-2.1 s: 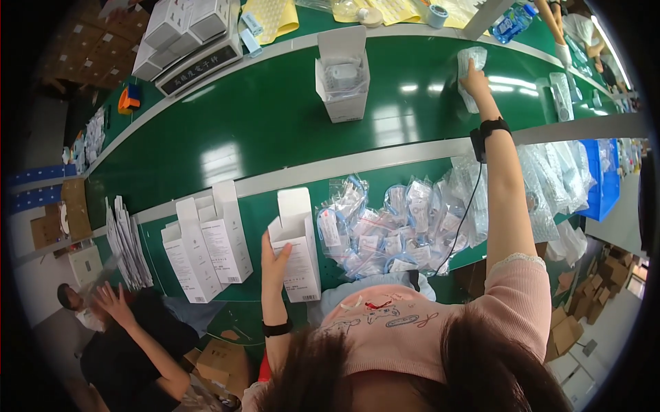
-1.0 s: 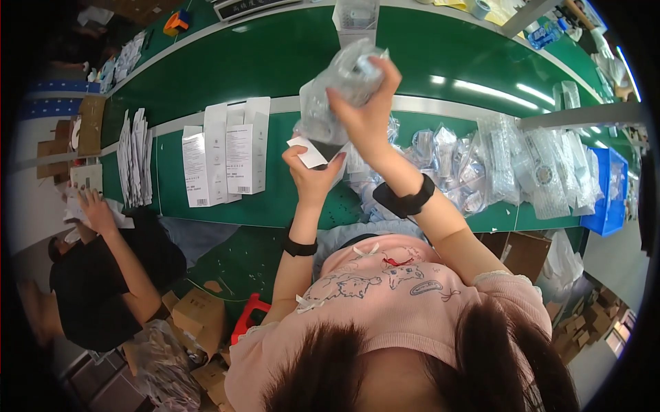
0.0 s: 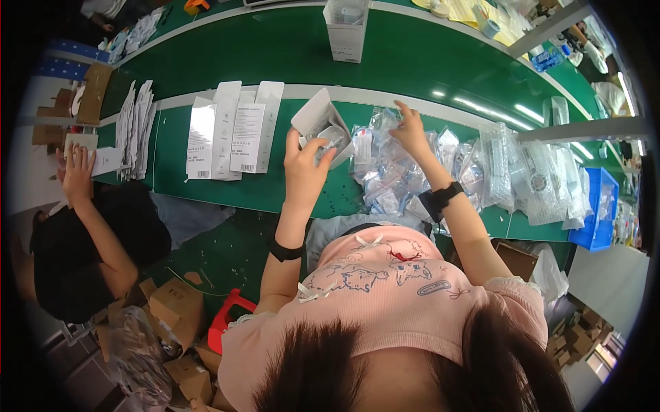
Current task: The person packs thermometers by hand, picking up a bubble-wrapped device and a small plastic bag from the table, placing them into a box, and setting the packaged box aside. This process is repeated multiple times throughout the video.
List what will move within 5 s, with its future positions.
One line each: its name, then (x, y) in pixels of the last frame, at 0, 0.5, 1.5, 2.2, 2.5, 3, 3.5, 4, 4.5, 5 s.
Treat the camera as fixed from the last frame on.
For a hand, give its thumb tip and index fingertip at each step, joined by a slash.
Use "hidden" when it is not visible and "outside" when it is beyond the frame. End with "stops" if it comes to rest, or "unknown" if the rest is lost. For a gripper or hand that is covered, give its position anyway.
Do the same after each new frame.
white carton box: (323, 129) (320, 120) (408, 48) (420, 41) (414, 42) (401, 35) (278, 20) stops
white carton box: (255, 131) (255, 131) (257, 133) (300, 164) (308, 164) (312, 162) (309, 163) (310, 127) (333, 120) (336, 134)
bubble-wrapped thermometer: hidden hidden hidden hidden hidden hidden (495, 146) (495, 156) (513, 149) (349, 94)
small plastic accessory bag: (387, 124) (337, 135) (398, 54) (396, 47) (396, 47) (396, 47) (396, 47) (396, 47) hidden hidden
left hand: (333, 152)/(322, 144) (316, 140)/(310, 139) (263, 153)/(258, 123) (302, 145)/(288, 126) (311, 146)/(301, 131) (315, 147)/(305, 132) (312, 147)/(303, 128) (306, 132)/(285, 98) (342, 139)/(320, 112) (352, 147)/(320, 133)
right hand: (390, 127)/(394, 111) (361, 118)/(346, 101) (402, 62)/(442, 30) (490, 125)/(494, 110) (419, 30)/(419, 27) (410, 30)/(406, 22) (450, 27)/(451, 11) (488, 147)/(500, 135) (514, 127)/(524, 111) (352, 87)/(355, 61)

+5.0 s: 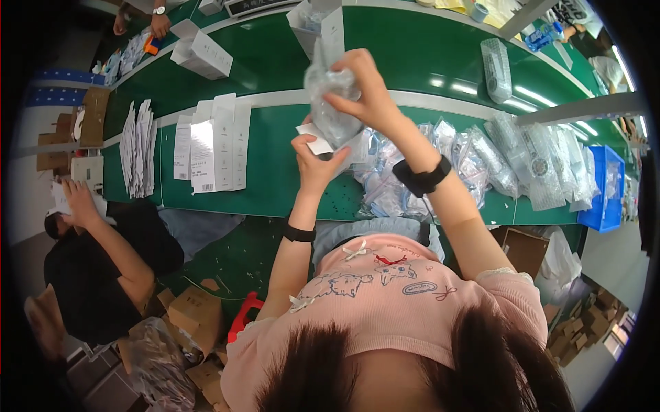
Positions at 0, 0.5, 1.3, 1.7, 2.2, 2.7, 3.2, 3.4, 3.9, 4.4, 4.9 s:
white carton box: (328, 139) (296, 136) (287, 130) (290, 138) (293, 135) outside (342, 3) stops
white carton box: (224, 147) (224, 147) (224, 147) (224, 147) (228, 142) (315, 160) (317, 147) (332, 118) (341, 135) (320, 116) (313, 124)
bubble-wrapped thermometer: (332, 101) (307, 139) hidden hidden hidden hidden hidden hidden hidden hidden hidden
bubble-wrapped thermometer: (496, 70) (496, 70) (496, 70) (496, 70) (496, 70) (496, 70) (427, 57) (422, 53) (353, 62) (326, 124) (317, 134)
small plastic accessory bag: (362, 149) (358, 147) (284, 155) (296, 142) (304, 142) (364, 2) (352, 1) (352, 1) hidden hidden hidden
left hand: (347, 148)/(313, 139) (319, 159)/(285, 155) (281, 143)/(278, 139) (283, 147)/(279, 143) (227, 161)/(199, 141) (325, 193)/(307, 161) (324, 149)/(306, 118) (336, 136)/(313, 95) (358, 130)/(314, 112) (340, 144)/(298, 137) (316, 143)/(304, 133)
right hand: (336, 93)/(335, 67) (363, 139)/(362, 122) (315, 151)/(305, 149) (319, 153)/(310, 150) (316, 161)/(296, 113) (355, 19)/outside (424, 49)/(439, 28) (420, 44)/(431, 18) (373, 51)/(387, 26) (431, 87)/(433, 71) (428, 105)/(426, 91)

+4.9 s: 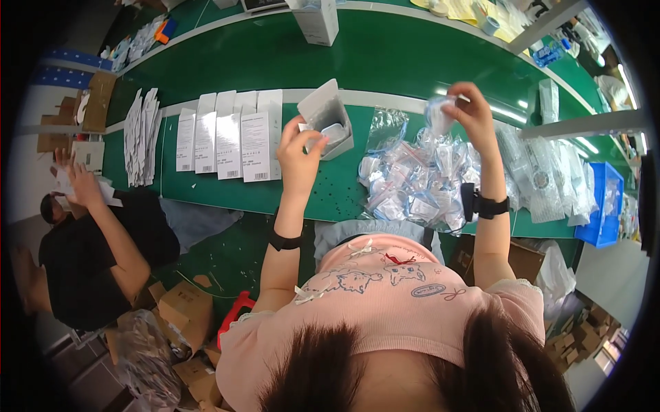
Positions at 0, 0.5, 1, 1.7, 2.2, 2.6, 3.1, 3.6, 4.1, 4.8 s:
white carton box: (326, 122) (310, 117) (419, 42) (385, 17) stops
white carton box: (261, 139) (261, 139) (270, 142) (332, 146) (371, 97) (361, 123) (342, 115) (345, 110) (335, 113) (484, 40)
white carton box: (230, 142) (230, 142) (230, 142) (230, 142) (230, 142) (230, 142) (230, 142) (230, 142) (230, 142) (280, 146)
bubble-wrapped thermometer: (548, 100) (548, 100) (548, 100) (531, 100) (474, 79) (389, 57) (351, 118) hidden hidden hidden
small plastic accessory bag: (439, 115) (323, 117) (409, 61) (441, 34) (441, 34) (441, 34) (441, 34) (441, 34) (441, 34) hidden
small plastic accessory bag: hidden hidden hidden hidden hidden hidden (432, 153) (356, 131) (335, 127) (474, 36)
left hand: (327, 141)/(316, 129) (305, 130)/(300, 128) (283, 164)/(267, 134) (327, 142)/(305, 117) (380, 125)/(356, 98) (383, 132)/(350, 115) (355, 146)/(323, 126) (331, 118)/(327, 121) (328, 121)/(324, 123) (296, 164)/(289, 134)
right hand: (441, 113)/(441, 99) (337, 147)/(325, 132) (402, 86)/(435, 38) (524, 86)/(538, 77) (495, 53)/(512, 53) (369, 89)/(381, 60) (428, 141)/(430, 130) (379, 118)/(377, 111) (352, 163)/(342, 146) (469, 43)/(493, 31)

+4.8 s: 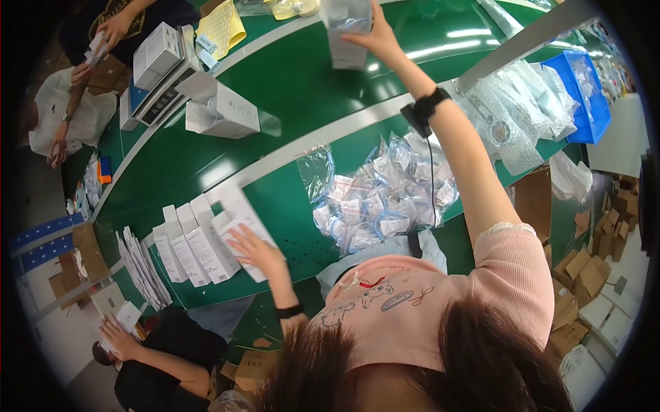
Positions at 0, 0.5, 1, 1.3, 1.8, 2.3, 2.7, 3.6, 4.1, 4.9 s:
white carton box: (348, 31) (230, 86) stops
white carton box: (245, 232) (299, 236) (282, 200) (284, 192) (300, 215) (306, 197) (320, 177) (320, 171) (311, 174) (312, 46)
white carton box: (211, 249) (211, 249) (211, 249) (211, 249) (211, 249) (211, 249) (211, 249) (211, 249) (211, 249) (246, 232)
bubble-wrapped thermometer: (445, 145) (443, 145) (440, 154) (369, 136) (284, 204) (319, 212) (324, 184) hidden hidden hidden
small plastic accessory bag: hidden hidden hidden hidden hidden hidden (403, 153) (336, 190) (319, 187) (311, 39)
left hand: (266, 242)/(243, 224) (286, 222)/(267, 207) (297, 201)/(258, 184) (316, 193)/(271, 192) (324, 195)/(276, 196) (335, 205)/(265, 202) (343, 191)/(303, 176) (313, 169)/(306, 171) (302, 175)/(299, 176) (261, 236)/(229, 224)
right hand: (343, 38)/(361, 3) (442, 140)/(430, 121) (437, 135)/(429, 107) (402, 90)/(414, 51) (292, 185)/(266, 164) (351, 190)/(323, 168) (417, 148)/(397, 138) (357, 164)/(346, 151) (344, 191)/(324, 141) (377, 45)/(375, 1)

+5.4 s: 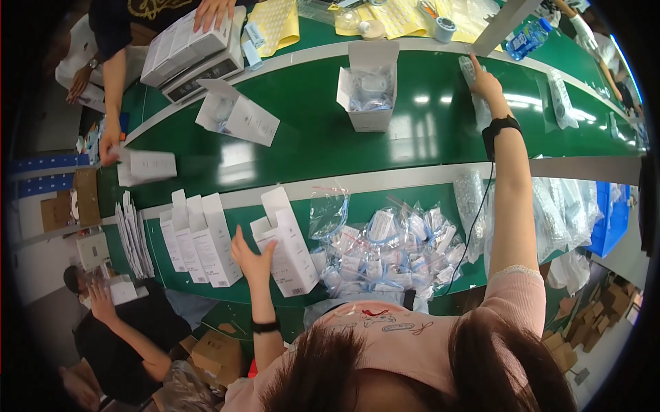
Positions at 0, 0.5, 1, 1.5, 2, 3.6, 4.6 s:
white carton box: (286, 247) (302, 242) (319, 271) (339, 286) (341, 243) (377, 72) (253, 230)
white carton box: (217, 249) (217, 249) (217, 249) (217, 249) (217, 249) (288, 258) (330, 258)
bubble-wrapped thermometer: (476, 91) (381, 275) (338, 328) (381, 347) (342, 310) hidden hidden
bubble-wrapped thermometer: (561, 99) (561, 99) (561, 99) (561, 99) (561, 99) (561, 99) (459, 156)
small plastic accessory bag: hidden hidden hidden hidden hidden (384, 88) (321, 112)
left hand: (276, 246)/(247, 227) (305, 258)/(273, 214) (350, 275)/(308, 258) (390, 278)/(350, 278) (360, 265)/(317, 261) (298, 272)/(266, 251) (342, 261)/(317, 230)
right hand: (471, 86)/(473, 57) (430, 158)/(453, 104) (349, 260)/(386, 216) (387, 251)/(433, 229) (446, 195)/(450, 172) (365, 90)/(412, 42) (498, 195)/(522, 159)

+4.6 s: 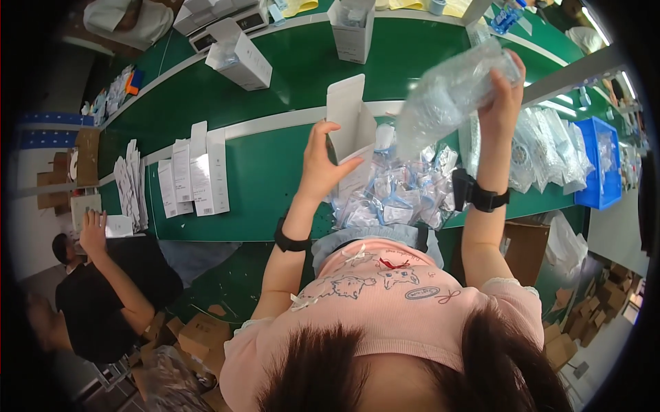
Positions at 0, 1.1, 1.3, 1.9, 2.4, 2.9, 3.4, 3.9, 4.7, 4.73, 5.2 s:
white carton box: (351, 134) (345, 130) (342, 121) (337, 134) (350, 127) (332, 133) (339, 119) (337, 116) (303, 21) stops
white carton box: (209, 178) (209, 178) (209, 178) (209, 178) (209, 178) (209, 178) (209, 178) (209, 178) (274, 171) (274, 172) (282, 132)
bubble-wrapped thermometer: (454, 93) (386, 103) (372, 103) (346, 134) (355, 138) hidden hidden hidden hidden hidden hidden
bubble-wrapped thermometer: (478, 33) (478, 33) (478, 33) (478, 33) (478, 33) (478, 33) (478, 33) (478, 33) (478, 33) (363, 21) (364, 35)
small plastic accessory bag: hidden hidden hidden (395, 132) (416, 107) (338, 151) (343, 134) (341, 122) (299, 12) stops
left hand: (357, 161)/(335, 126) (377, 155)/(334, 142) (377, 153)/(336, 144) (355, 162)/(315, 150) (354, 154)/(344, 135) (329, 138)/(324, 136) (335, 130)/(331, 130) (285, 135)/(267, 122) (272, 169)/(251, 151) (274, 168)/(254, 151) (293, 156)/(270, 128)
right hand: (484, 69)/(496, 50) (448, 60)/(416, 59) (427, 63)/(407, 65) (397, 119)/(405, 106) (416, 110)/(422, 101) (364, 143)/(355, 138) (365, 153)/(351, 140) (347, 138)/(357, 87) (369, 16)/(385, 1) (371, 18)/(387, 2) (381, 31)/(391, 20)

